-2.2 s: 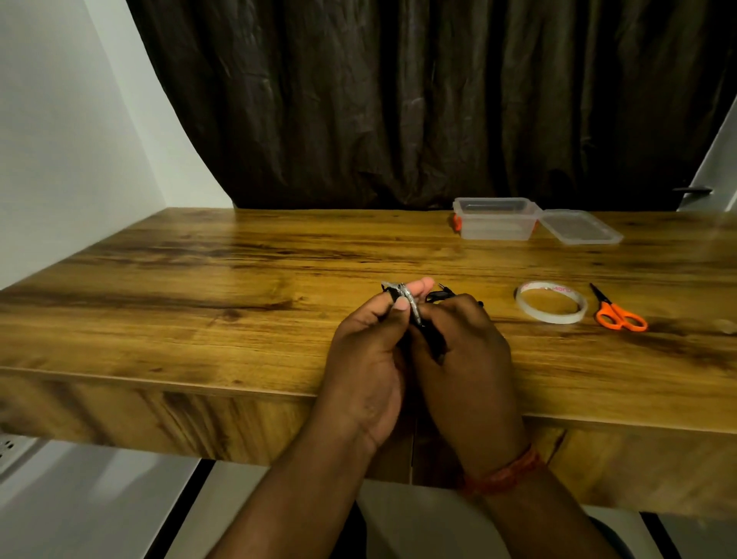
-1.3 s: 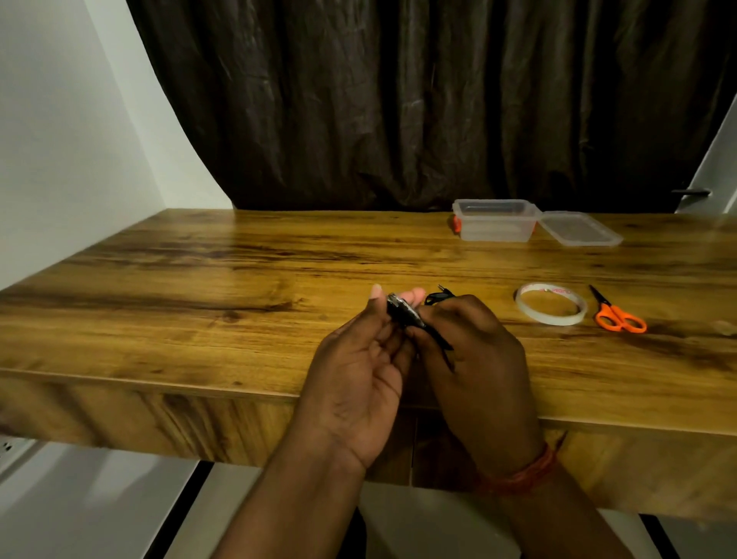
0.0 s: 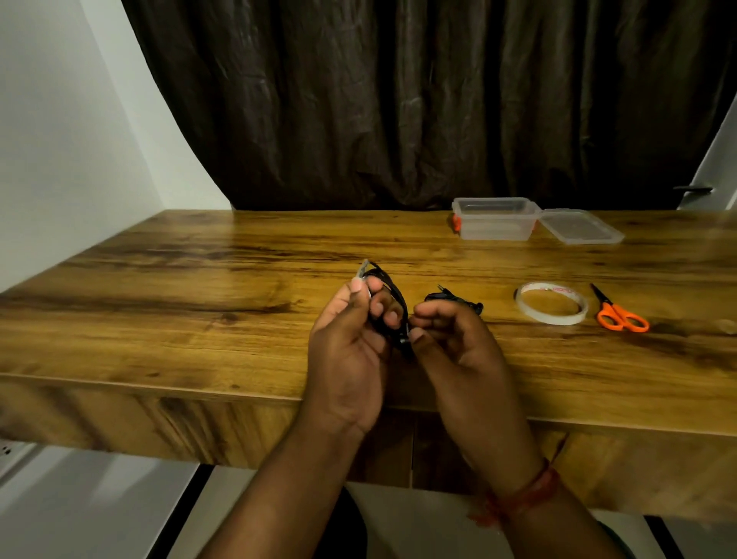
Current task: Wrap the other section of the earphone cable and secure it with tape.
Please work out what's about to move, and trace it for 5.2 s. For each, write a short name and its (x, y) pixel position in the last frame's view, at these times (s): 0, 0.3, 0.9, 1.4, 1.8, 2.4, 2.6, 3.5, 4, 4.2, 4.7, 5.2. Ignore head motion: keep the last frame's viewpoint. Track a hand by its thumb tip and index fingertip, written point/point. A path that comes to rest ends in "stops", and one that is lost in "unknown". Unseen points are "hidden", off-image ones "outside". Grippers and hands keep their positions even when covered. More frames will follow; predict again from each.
black coiled earphones with silver remote: (389, 308) (396, 305) (431, 323) (434, 319) (424, 317) (430, 329) (432, 334) (427, 323) (440, 319) (447, 317) (446, 325) (430, 314)
left hand: (363, 283)/(384, 287) (373, 282)/(394, 289) (410, 299)/(420, 317) (412, 301)/(426, 321) (396, 304)/(416, 317) (401, 275)/(420, 286) (427, 290)/(440, 308) (399, 285)/(425, 279) (420, 289)/(447, 286) (434, 288)/(464, 289) (438, 293)/(466, 294) (424, 278)/(443, 276)
right hand: (411, 333)/(412, 310) (425, 327)/(421, 307) (515, 299)/(506, 270) (446, 310)/(431, 306) (440, 307)/(435, 325) (437, 306)/(434, 307) (430, 314)/(426, 314) (435, 313)/(425, 315) (445, 309)/(435, 316) (451, 307)/(446, 317) (459, 315)/(445, 302) (544, 319)/(541, 312)

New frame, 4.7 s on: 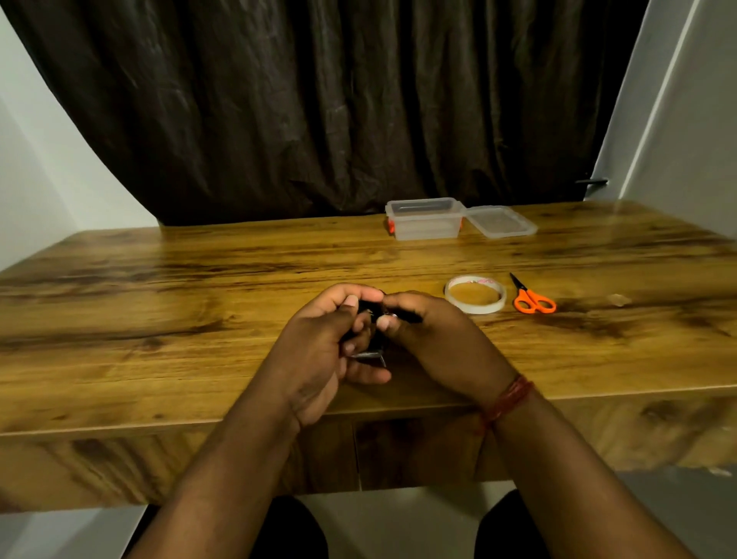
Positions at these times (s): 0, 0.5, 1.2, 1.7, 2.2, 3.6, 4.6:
black coiled earphones with silver remote: (372, 326) (358, 317) (357, 296) (364, 300) hidden (348, 287) (355, 305)
roll of clear tape: (474, 294) (471, 295) (397, 289) (403, 290) (401, 290) (398, 294) (409, 295)
left hand: (360, 296)/(387, 294) (349, 282)/(368, 279) (374, 292)/(371, 276) (383, 296)/(379, 290) (382, 305)/(382, 305) (370, 292)/(371, 295) (342, 282)/(353, 283)
right hand: (385, 315)/(372, 303) (468, 310)/(465, 303) (411, 309)/(400, 302) (414, 309)/(404, 302) (411, 311)/(403, 304) (417, 302)/(403, 293) (446, 285)/(428, 290)

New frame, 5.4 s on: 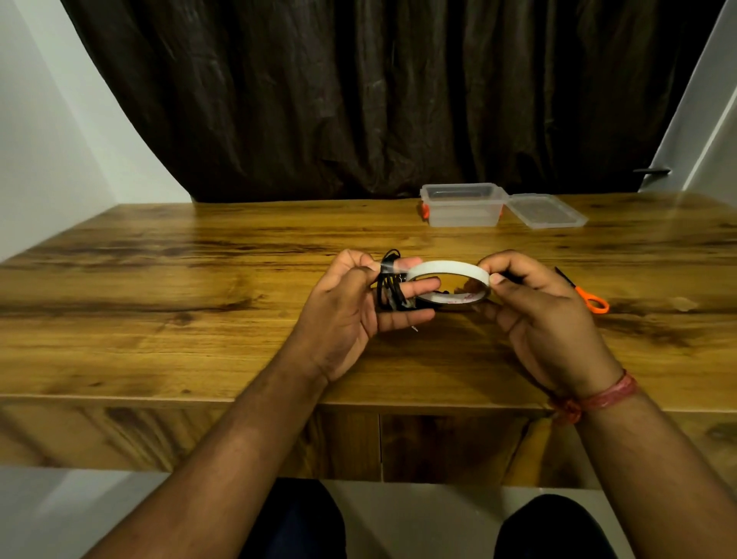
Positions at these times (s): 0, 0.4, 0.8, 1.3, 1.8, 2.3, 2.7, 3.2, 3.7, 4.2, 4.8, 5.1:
black coiled earphones with silver remote: (390, 286) (389, 284) (387, 284) (384, 279) (379, 278) (366, 277) (367, 274) (374, 268) (374, 267) (368, 264) stops
roll of clear tape: (448, 282) (441, 288) (438, 287) (431, 285) (426, 284) (405, 273) (405, 271) (409, 287) (415, 282) (404, 284) stops
orange-handled scissors: (584, 295) (577, 295) (571, 295) (559, 299) (384, 323) (349, 307) (348, 307) (372, 304) (386, 307) (373, 300) (364, 306) (360, 308)
left hand: (377, 265)/(384, 263) (374, 265)/(382, 263) (372, 268)/(381, 261) (370, 267)/(377, 262) (370, 266)/(371, 262) (355, 261)/(360, 255) (350, 262)/(356, 250) (360, 257)/(370, 250) (368, 257)/(373, 259) (365, 256)/(368, 260) (365, 258)/(367, 260) (372, 256)/(363, 259)
right hand: (489, 277)/(471, 277) (555, 274)/(546, 263) (584, 310)/(593, 311) (581, 331)/(594, 312) (419, 349)/(406, 347) (360, 321)/(338, 334) (338, 334)/(339, 349) (377, 302)/(344, 348) (397, 309)/(353, 353) (380, 308)/(339, 342) (362, 321)/(326, 342) (359, 330)/(335, 356)

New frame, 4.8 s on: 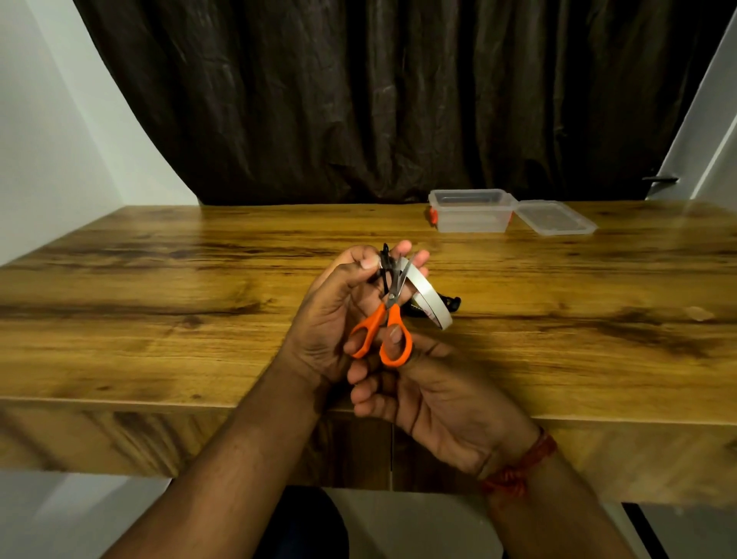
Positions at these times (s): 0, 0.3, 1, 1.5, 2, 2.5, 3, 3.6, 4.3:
black coiled earphones with silver remote: (386, 267) (383, 265) (387, 268) (396, 272) (409, 289) (407, 287) (413, 291) (421, 297) (439, 333)
roll of clear tape: (425, 294) (423, 292) (427, 293) (436, 294) (476, 299) (514, 302) (563, 312) stops
orange-handled scissors: (388, 313) (385, 316) (578, 316) (601, 320) stops
left hand: (382, 264)/(384, 266) (390, 262)/(379, 264) (388, 262)/(382, 265) (403, 271)/(393, 270) (404, 281)/(405, 282) (404, 284)/(409, 285) (412, 293)/(418, 292) (426, 307)/(430, 302) (441, 311)/(451, 316)
right hand: (380, 328)/(343, 349) (377, 337)/(353, 363) (602, 318)/(615, 323) (442, 308)/(438, 308) (501, 310)/(490, 302) (506, 301)/(498, 283) (416, 309)/(418, 292) (436, 313)/(436, 303) (462, 274)/(458, 270)

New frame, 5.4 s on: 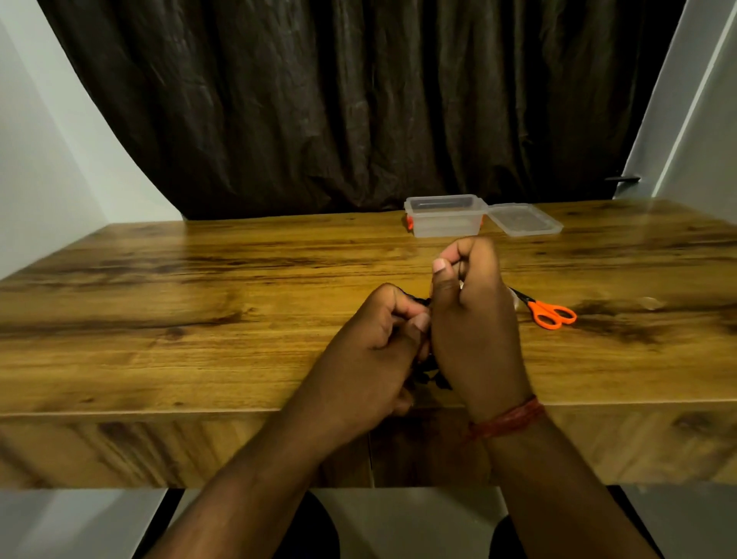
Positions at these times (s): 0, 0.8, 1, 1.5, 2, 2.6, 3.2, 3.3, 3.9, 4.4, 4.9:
black coiled earphones with silver remote: (425, 357) (411, 349) (407, 348) (406, 347) (409, 330) (409, 335) (417, 322) (418, 323) (432, 338) (430, 342) (439, 353)
left hand: (422, 313)/(431, 324) (403, 315)/(410, 319) (399, 312)/(406, 318) (400, 309)/(407, 315) (392, 297)/(377, 311) (396, 302)/(384, 304) (392, 309)/(386, 307) (395, 309)/(386, 306) (412, 324)/(402, 321) (413, 327)/(406, 326) (423, 331)/(424, 327)
right hand: (443, 258)/(441, 260) (417, 318)/(414, 318) (415, 329)/(411, 329) (411, 332)/(399, 325) (432, 320)/(392, 304) (406, 316)/(402, 301) (417, 328)/(399, 297) (424, 313)/(402, 292) (439, 299)/(426, 311) (411, 345)/(416, 318) (429, 341)/(428, 335)

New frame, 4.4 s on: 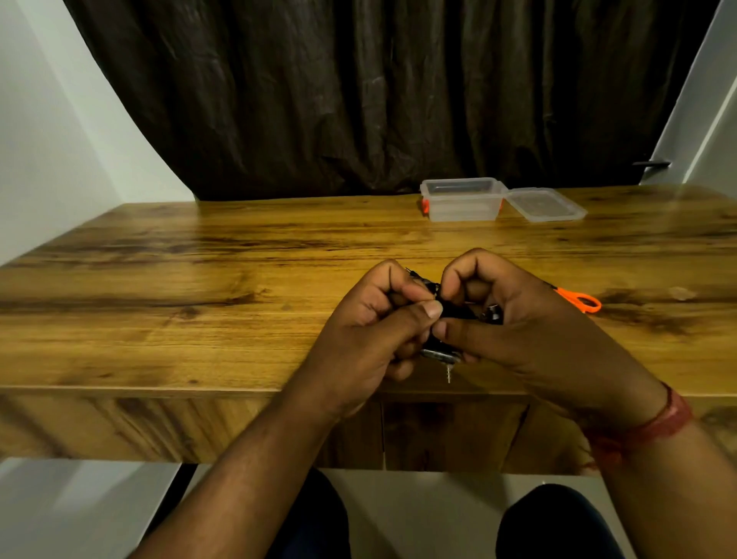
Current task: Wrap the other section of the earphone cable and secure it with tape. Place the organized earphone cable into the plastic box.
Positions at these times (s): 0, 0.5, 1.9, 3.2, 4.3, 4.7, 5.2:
black coiled earphones with silver remote: (454, 325) (462, 337) (475, 349) (474, 350) (359, 291) (357, 292) (350, 294)
left hand: (435, 310)/(429, 308) (444, 315)/(447, 310) (460, 328)/(457, 318) (455, 330)/(457, 320) (365, 265)/(363, 265) (351, 271)/(354, 272) (341, 254)/(341, 260)
right hand: (433, 328)/(439, 300) (450, 325)/(451, 318) (458, 331)/(445, 316) (457, 327)/(464, 325) (374, 280)/(369, 270) (375, 296)/(364, 266) (371, 310)/(355, 274)

